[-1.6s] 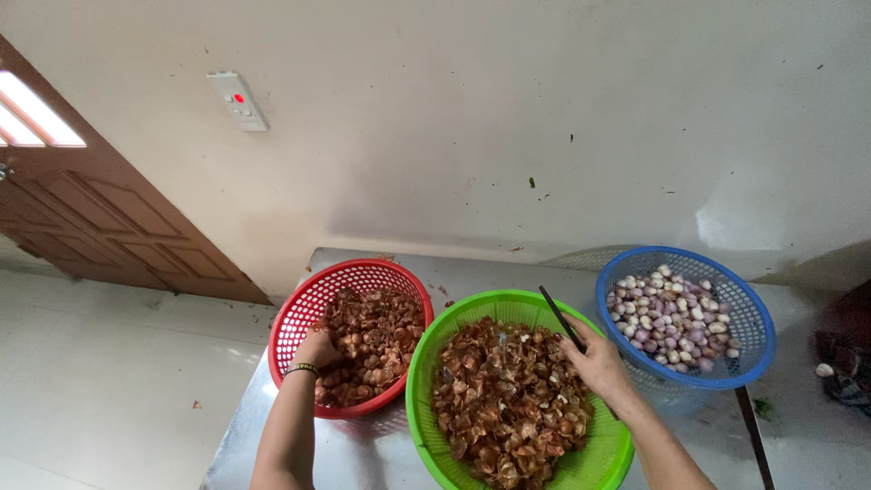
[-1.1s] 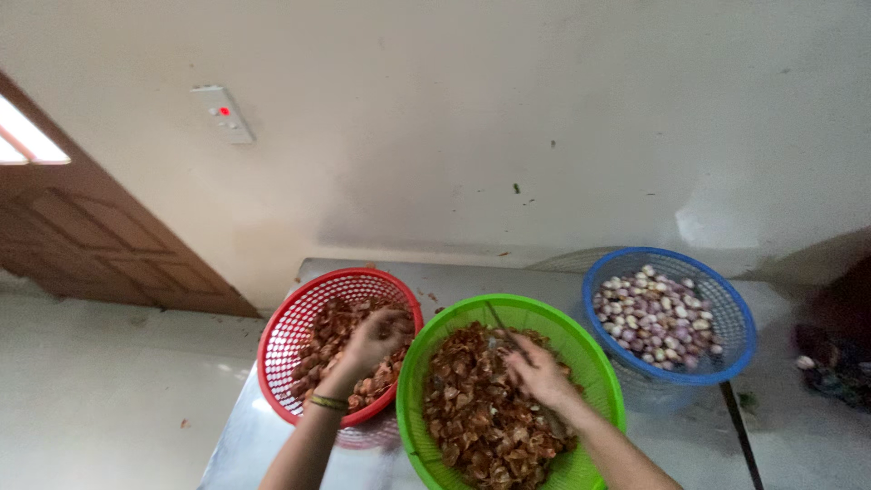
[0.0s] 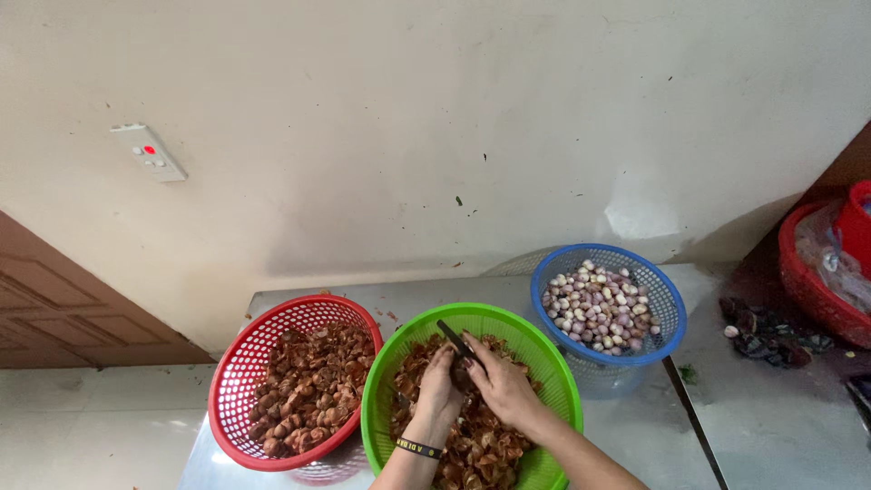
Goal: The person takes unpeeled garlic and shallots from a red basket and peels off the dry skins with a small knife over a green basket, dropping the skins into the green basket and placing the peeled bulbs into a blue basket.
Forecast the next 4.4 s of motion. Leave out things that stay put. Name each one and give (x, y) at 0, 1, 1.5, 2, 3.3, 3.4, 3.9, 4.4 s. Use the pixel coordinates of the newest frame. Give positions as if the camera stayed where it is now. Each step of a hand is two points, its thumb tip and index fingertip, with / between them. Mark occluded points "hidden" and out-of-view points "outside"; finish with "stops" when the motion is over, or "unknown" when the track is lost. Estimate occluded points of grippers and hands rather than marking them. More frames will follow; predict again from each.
small dark-bladed knife: (470, 355) (490, 377) (496, 381) (497, 385) (500, 386) (497, 387) (507, 388) (483, 370)
right hand: (471, 370)/(469, 339) (488, 360)/(476, 342) (493, 358)/(481, 364) (491, 367)/(477, 342) (492, 359)/(481, 381) (496, 367)/(485, 350) (497, 370)/(496, 342) (473, 378)/(473, 339)

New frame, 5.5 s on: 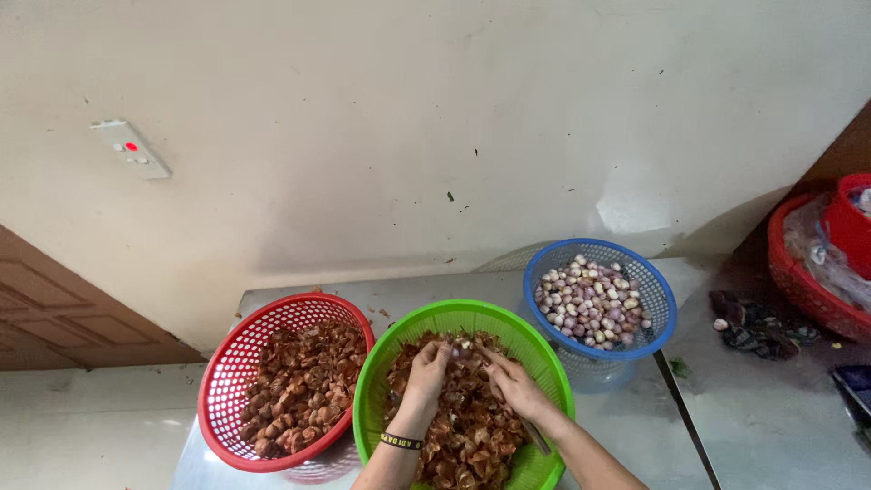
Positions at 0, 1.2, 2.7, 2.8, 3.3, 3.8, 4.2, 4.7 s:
small dark-bladed knife: (502, 388) (485, 388) (471, 372) (469, 371) (467, 367) (486, 370) (480, 374) (501, 383)
right hand: (486, 362)/(478, 341) (481, 365)/(469, 342) (460, 365)/(458, 334) (461, 372)/(461, 338) (461, 367)/(462, 335) (479, 347)/(466, 346) (478, 356)/(466, 346) (494, 364)/(492, 346)

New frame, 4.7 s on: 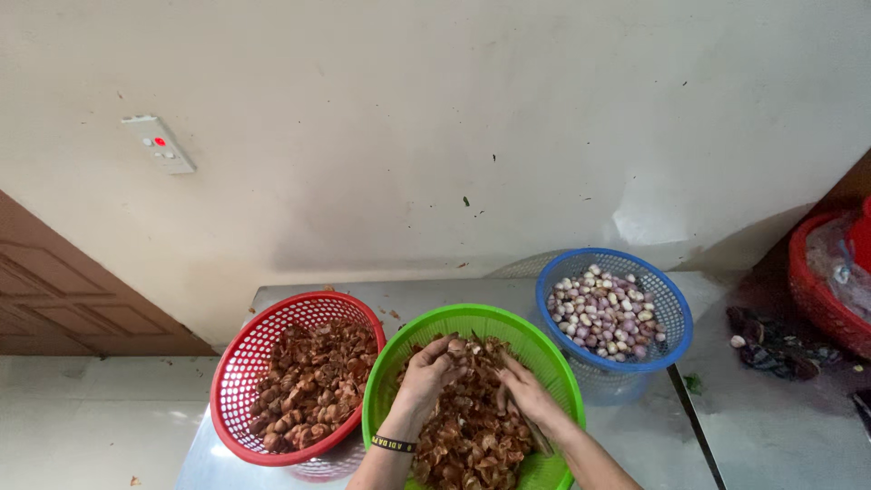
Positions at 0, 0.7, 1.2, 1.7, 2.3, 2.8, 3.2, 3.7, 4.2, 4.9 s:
handful of small shallots: (456, 348) (461, 359) (464, 353) (466, 349) (463, 352) (467, 351) (464, 352) (472, 354) stops
left hand: (450, 349)/(458, 333) (465, 360)/(468, 346) (464, 361)/(459, 334) (456, 345)/(461, 338) (460, 346)/(466, 342) (463, 347)/(468, 342) (464, 353)/(467, 342) (465, 349)/(474, 340) (461, 348)/(467, 340) (464, 349)/(467, 342)
right hand: (503, 371)/(501, 353) (488, 373)/(477, 349) (493, 364)/(483, 367) (498, 357)/(482, 341) (497, 365)/(491, 378) (498, 370)/(481, 359) (496, 366)/(482, 373) (504, 364)/(500, 391) (489, 377)/(486, 349) (495, 371)/(490, 348)

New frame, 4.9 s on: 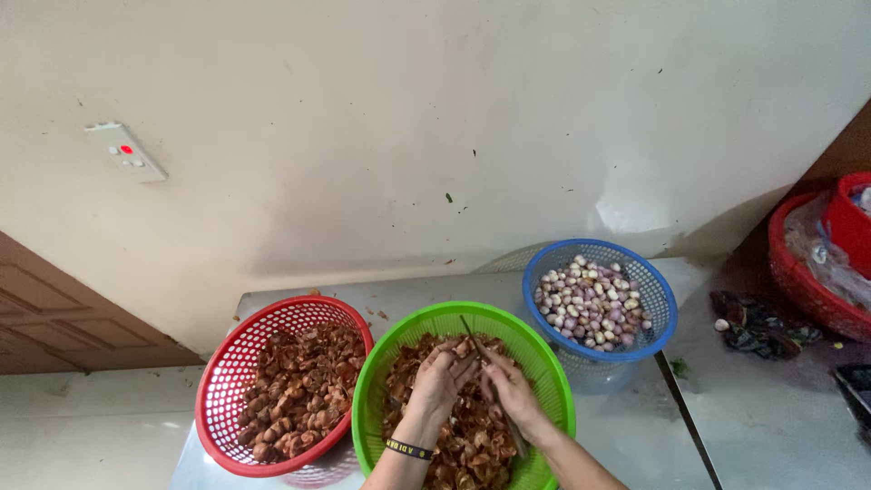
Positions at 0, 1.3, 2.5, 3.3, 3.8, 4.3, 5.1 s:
small dark-bladed knife: (494, 387) (490, 377) (478, 380) (484, 389) (496, 384) (488, 382) (488, 383)
right hand: (486, 366)/(480, 344) (482, 367)/(477, 337) (467, 376)/(458, 351) (473, 365)/(465, 350) (477, 362)/(469, 342) (476, 357)/(469, 356) (483, 363)/(485, 393)

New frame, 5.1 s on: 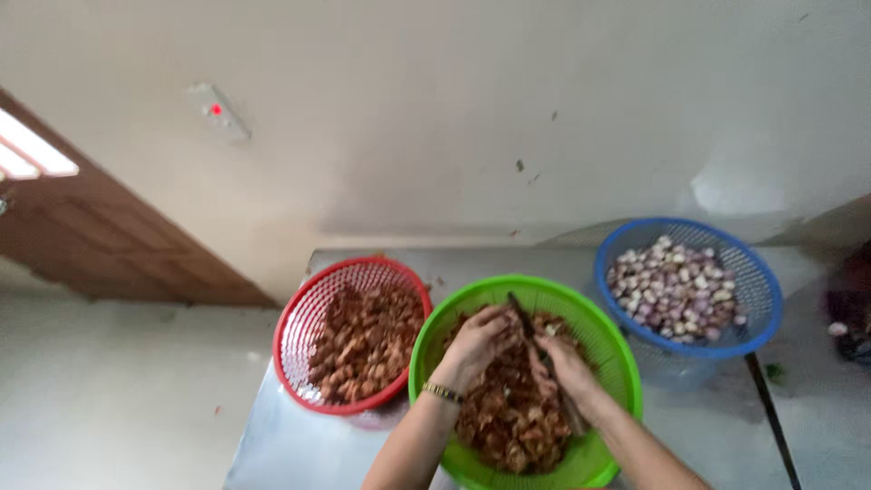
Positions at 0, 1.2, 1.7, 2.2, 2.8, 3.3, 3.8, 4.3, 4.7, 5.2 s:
small dark-bladed knife: (544, 361) (515, 328) (546, 322) (660, 296) (569, 348) (532, 326) (554, 336) (547, 365) (534, 337) (546, 348)
handful of small shallots: (509, 324) (504, 341) (539, 331) hidden hidden hidden hidden hidden hidden hidden
handful of small shallots: hidden hidden hidden (333, 349) (380, 313) (506, 321) (514, 332) (511, 315) (505, 321) (521, 311)
left hand: (505, 312)/(511, 301) (514, 323)/(519, 310) (535, 332)/(538, 319) (330, 336)/(324, 332) (381, 297)/(390, 293) (510, 333)/(500, 311) (510, 333)/(516, 321) (507, 306)/(509, 304) (513, 312)/(515, 310) (512, 310)/(521, 303)
right hand: (541, 340)/(540, 370) (511, 344)/(508, 324) (543, 333)/(543, 317) (653, 302)/(660, 283) (558, 340)/(548, 332) (514, 312)/(511, 305) (543, 322)/(535, 302) (535, 343)/(532, 311) (523, 344)/(527, 308) (542, 329)/(530, 320)

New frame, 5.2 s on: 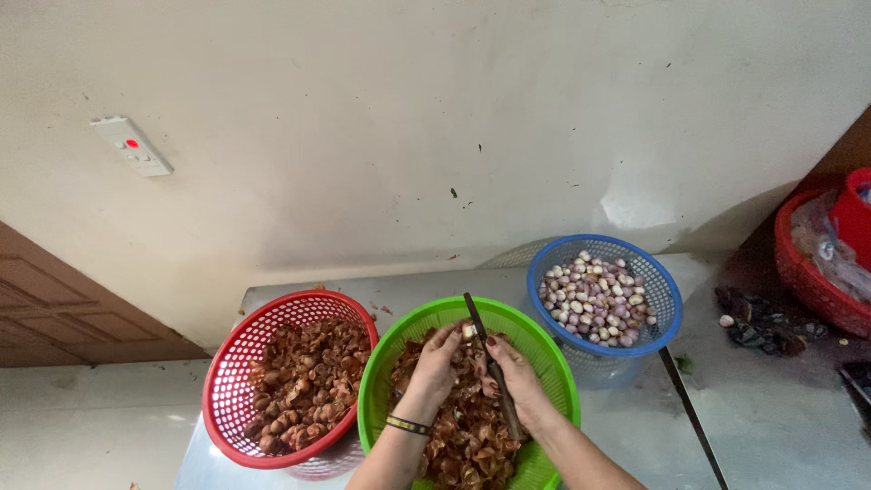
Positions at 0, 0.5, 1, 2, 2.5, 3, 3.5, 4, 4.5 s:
small dark-bladed knife: (493, 365) (507, 360) (482, 369) (494, 385) stops
handful of small shallots: (467, 331) (454, 329) (455, 348) stops
left hand: (458, 331)/(465, 323) (450, 333)/(459, 324) (460, 345)/(463, 350) (456, 353)/(457, 335) (459, 344)/(467, 332) (458, 345)/(459, 330) stops
right hand: (488, 346)/(476, 339) (503, 342)/(488, 351) (482, 366)/(471, 341) (488, 363)/(472, 342) (486, 362)/(475, 342) stops

